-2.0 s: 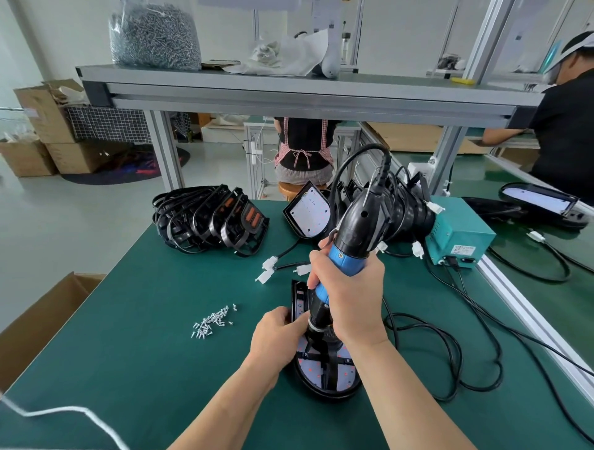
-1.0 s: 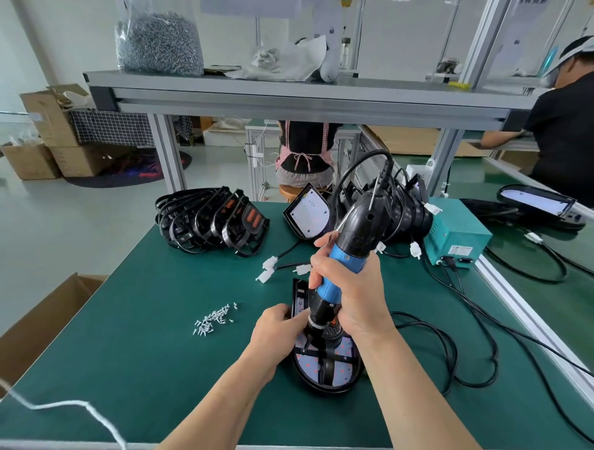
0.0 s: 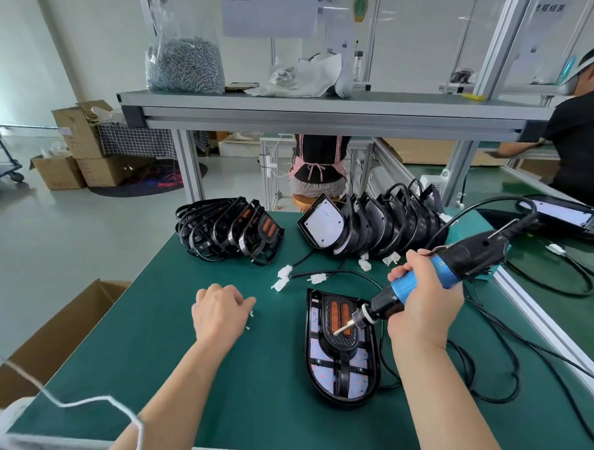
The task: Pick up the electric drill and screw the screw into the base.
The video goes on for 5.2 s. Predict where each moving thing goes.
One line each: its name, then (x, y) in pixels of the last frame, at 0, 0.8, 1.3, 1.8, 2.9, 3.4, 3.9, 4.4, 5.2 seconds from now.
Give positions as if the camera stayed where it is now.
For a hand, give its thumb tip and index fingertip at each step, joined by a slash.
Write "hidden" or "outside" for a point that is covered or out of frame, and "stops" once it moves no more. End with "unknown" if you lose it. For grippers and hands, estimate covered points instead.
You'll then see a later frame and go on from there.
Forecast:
blue and black electric screwdriver: (429, 276) (431, 272) (427, 251) (430, 253) (424, 241) (370, 226) (357, 228) stops
small silver screw: hidden (285, 293) (319, 302) (322, 307) (324, 296) (318, 297) (317, 297) (316, 296) hidden
left hand: (249, 295)/(243, 304) (276, 294)/(282, 293) (318, 306)/(322, 304) (319, 309)/(321, 307) (329, 317)/(300, 300) (335, 315)/(312, 302) (334, 316)/(316, 294) (334, 313)/(310, 290) (336, 315)/(319, 295)
right hand: (408, 255)/(423, 258) (409, 249)/(423, 254) (409, 221)/(423, 225) (409, 225)/(423, 228) (403, 219)/(415, 223) (349, 216)/(361, 219) (334, 219)/(345, 220) (339, 215)/(351, 219) (335, 219)/(343, 223)

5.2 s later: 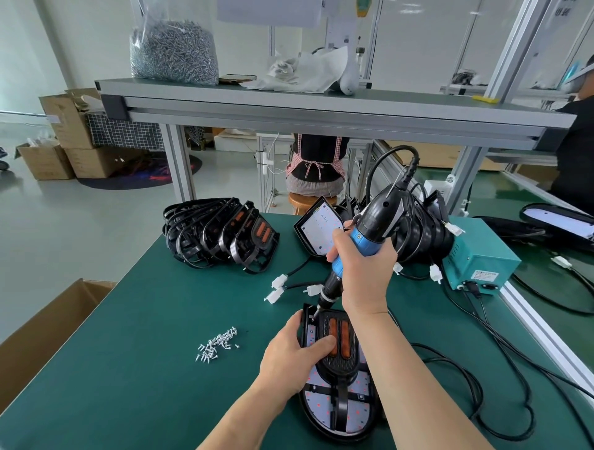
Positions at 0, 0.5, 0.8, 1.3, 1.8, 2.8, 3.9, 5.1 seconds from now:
blue and black electric screwdriver: (363, 241) (353, 238) (342, 237) (345, 237) (338, 241) (489, 257) (406, 283) hidden
assembled black lamp with orange strips: (339, 371) (337, 371) (338, 373) (339, 371) (340, 372) (342, 375) (343, 368) (402, 345)
left hand: (334, 337)/(316, 311) (333, 335)/(308, 308) (334, 338)/(318, 315) (335, 336)/(312, 309) (336, 337)/(314, 311) (331, 337)/(321, 319) (318, 324)/(312, 325) (299, 321)/(306, 329)
right hand: (337, 231)/(345, 235) (328, 231)/(338, 232) (315, 235)/(321, 230) (319, 235)/(327, 237) (312, 243)/(316, 239) (462, 235)/(482, 241) (383, 296)/(393, 279) (403, 318)/(411, 296)

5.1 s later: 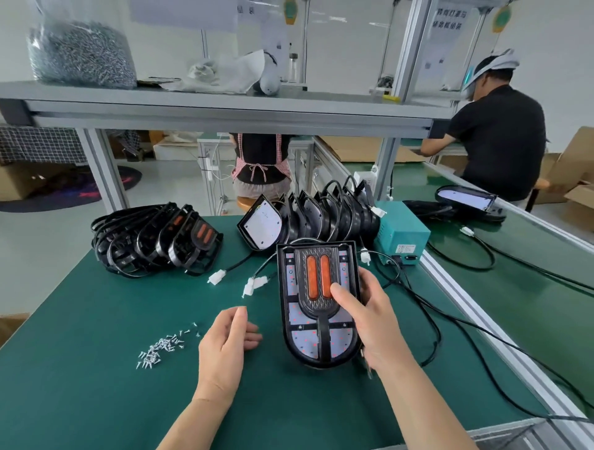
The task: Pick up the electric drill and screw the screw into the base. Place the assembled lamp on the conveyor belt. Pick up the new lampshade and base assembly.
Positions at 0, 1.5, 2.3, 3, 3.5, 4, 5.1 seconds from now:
assembled black lamp with orange strips: (319, 302) (585, 301) (522, 282) stops
black lampshade frame with orange strips: (199, 242) (199, 242) (199, 242) (199, 242) (202, 237) (205, 242) (209, 260)
lamp base with white LED panel and cable: (261, 224) (261, 224) (261, 224) (261, 224) (261, 224) (266, 221) (267, 245)
left hand: (243, 307)/(251, 313) (253, 314)/(264, 316) (254, 314)/(263, 317) (189, 250)/(172, 240) (176, 241)/(176, 249) (166, 263)/(179, 269) (183, 291)/(197, 292)
right hand: (332, 286)/(338, 267) (585, 311)/(572, 322) (432, 284)/(440, 270) (415, 303)/(407, 294) (392, 280)/(396, 267) (264, 271)/(238, 248) (287, 308)/(262, 294)

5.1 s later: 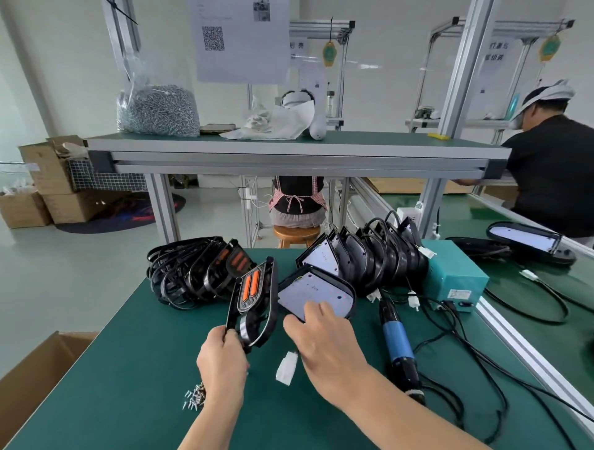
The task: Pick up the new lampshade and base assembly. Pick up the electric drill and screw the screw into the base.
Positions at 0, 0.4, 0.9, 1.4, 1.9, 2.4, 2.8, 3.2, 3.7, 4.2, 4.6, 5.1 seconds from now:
blue and black electric screwdriver: (398, 345) (398, 345) (398, 345) (398, 345) (398, 345) (398, 345) (398, 345) (398, 345) (399, 346) (420, 337) (428, 344) (429, 339)
black lampshade frame with orange strips: (253, 302) (272, 325) (291, 334) (311, 376) (319, 380) (326, 380) (328, 387) (315, 396) (325, 412) stops
lamp base with white LED panel and cable: (316, 294) (329, 387) (318, 402) (318, 402) (320, 399) (323, 398) (327, 406) (315, 415) (324, 425) stops
left hand: (228, 334)/(241, 334) (244, 358)/(251, 372) (251, 356)/(265, 362) (290, 392)/(275, 411) (292, 395)/(279, 367) (300, 384)/(285, 353) (305, 400)/(294, 364) (235, 381)/(242, 364) (243, 366)/(245, 374) (246, 370)/(244, 369) (223, 362)/(233, 366) (237, 379)/(242, 379)
right hand: (335, 363)/(309, 347) outside (326, 391)/(305, 390) (343, 360)/(347, 368) (346, 380)/(346, 339) (344, 392)/(352, 343) (348, 414)/(338, 383) (340, 417)/(332, 380) (384, 349)/(414, 337) (395, 341)/(402, 338) (409, 325)/(393, 320) (408, 317)/(404, 314)

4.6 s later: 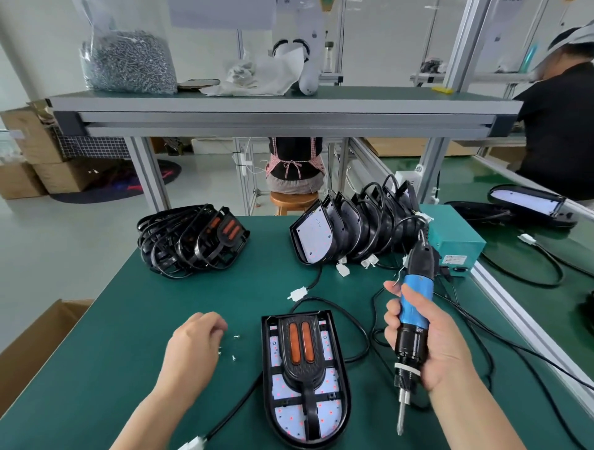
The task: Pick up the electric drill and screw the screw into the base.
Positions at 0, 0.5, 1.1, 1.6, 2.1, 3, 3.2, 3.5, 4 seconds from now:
blue and black electric screwdriver: (415, 308) (416, 304) (425, 280) (405, 248) (407, 257) (414, 260) (413, 263) (424, 269) (424, 268)
small silver screw: hidden hidden hidden (319, 348) (315, 356) (317, 359) (319, 361) (313, 360) (319, 355)
left hand: (214, 328)/(224, 332) (228, 343)/(233, 343) (235, 325)/(245, 327) (312, 360)/(318, 340) (312, 366)/(321, 343) (314, 367)/(321, 343) (312, 369)/(321, 348) (308, 367)/(316, 350) (259, 399)/(255, 367)
right hand: (396, 291)/(381, 286) (395, 283)/(392, 280) (396, 255)/(411, 256) (370, 229)/(387, 226) (373, 239)/(388, 235) (378, 244)/(393, 241) (377, 247)/(392, 244) (389, 249)/(405, 253) (391, 248)/(406, 250)

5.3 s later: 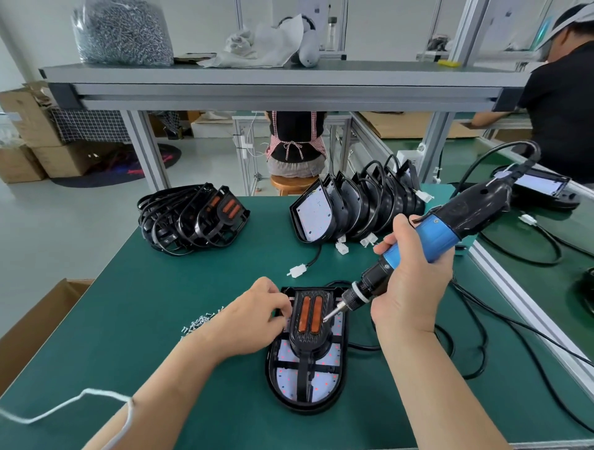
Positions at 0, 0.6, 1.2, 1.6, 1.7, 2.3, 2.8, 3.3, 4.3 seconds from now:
blue and black electric screwdriver: (427, 240) (320, 241) (320, 240) (322, 238) (325, 236) (398, 240) (423, 250) (435, 243) (439, 253)
black lampshade frame with orange strips: (309, 338) (303, 345) (300, 345) (301, 344) (303, 343) (307, 337) (306, 337) (321, 345) (321, 345)
lamp base with white LED panel and cable: (308, 351) (302, 357) (299, 357) (301, 357) (302, 356) (305, 351) (306, 351) (320, 360) (320, 360)
left hand: (286, 313)/(294, 312) (285, 336)/(281, 297) (281, 337)/(272, 297) (276, 338)/(272, 298) (279, 333)/(276, 296) (272, 319)/(289, 326) (282, 323)/(279, 328) (316, 326)/(313, 329) (314, 331)/(327, 317)
right hand: (399, 219)/(412, 225) (289, 229)/(306, 231) (290, 228)/(307, 231) (292, 223)/(310, 226) (296, 220)/(314, 223) (368, 222)/(383, 228) (396, 229)/(407, 234) (408, 219)/(416, 223) (412, 229)/(421, 238)

